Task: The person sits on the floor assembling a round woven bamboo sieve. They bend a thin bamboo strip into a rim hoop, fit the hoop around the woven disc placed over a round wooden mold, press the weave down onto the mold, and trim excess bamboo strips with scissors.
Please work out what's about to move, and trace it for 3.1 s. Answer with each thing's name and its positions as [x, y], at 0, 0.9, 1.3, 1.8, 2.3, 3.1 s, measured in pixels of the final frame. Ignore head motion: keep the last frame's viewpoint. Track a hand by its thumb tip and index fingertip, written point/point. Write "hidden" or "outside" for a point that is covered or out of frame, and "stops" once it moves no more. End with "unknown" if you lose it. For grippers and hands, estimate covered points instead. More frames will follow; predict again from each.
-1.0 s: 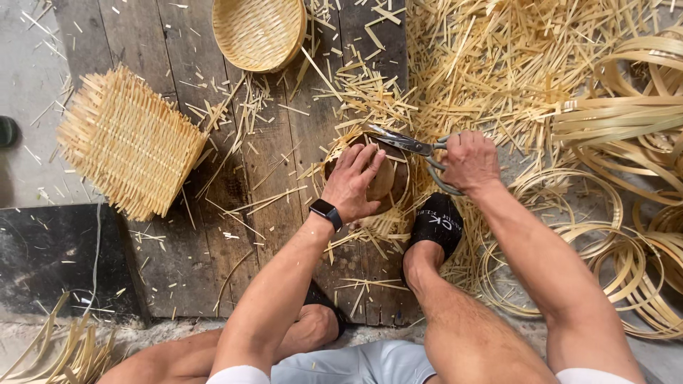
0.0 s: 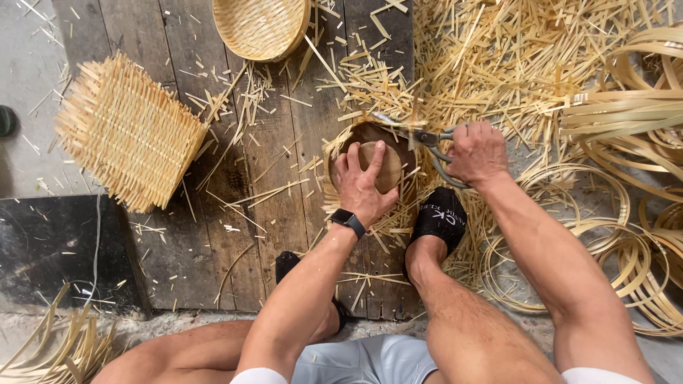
left hand: [392, 190]/[384, 140] [384, 194]/[381, 143] [373, 206]/[393, 159] [382, 207]/[381, 144] [376, 200]/[386, 147] [389, 201]/[386, 144]
right hand: [454, 145]/[468, 146] [457, 139]/[469, 139] [455, 144]/[469, 142] [456, 140]/[471, 142] [464, 146]/[472, 146] [448, 161]/[471, 140]

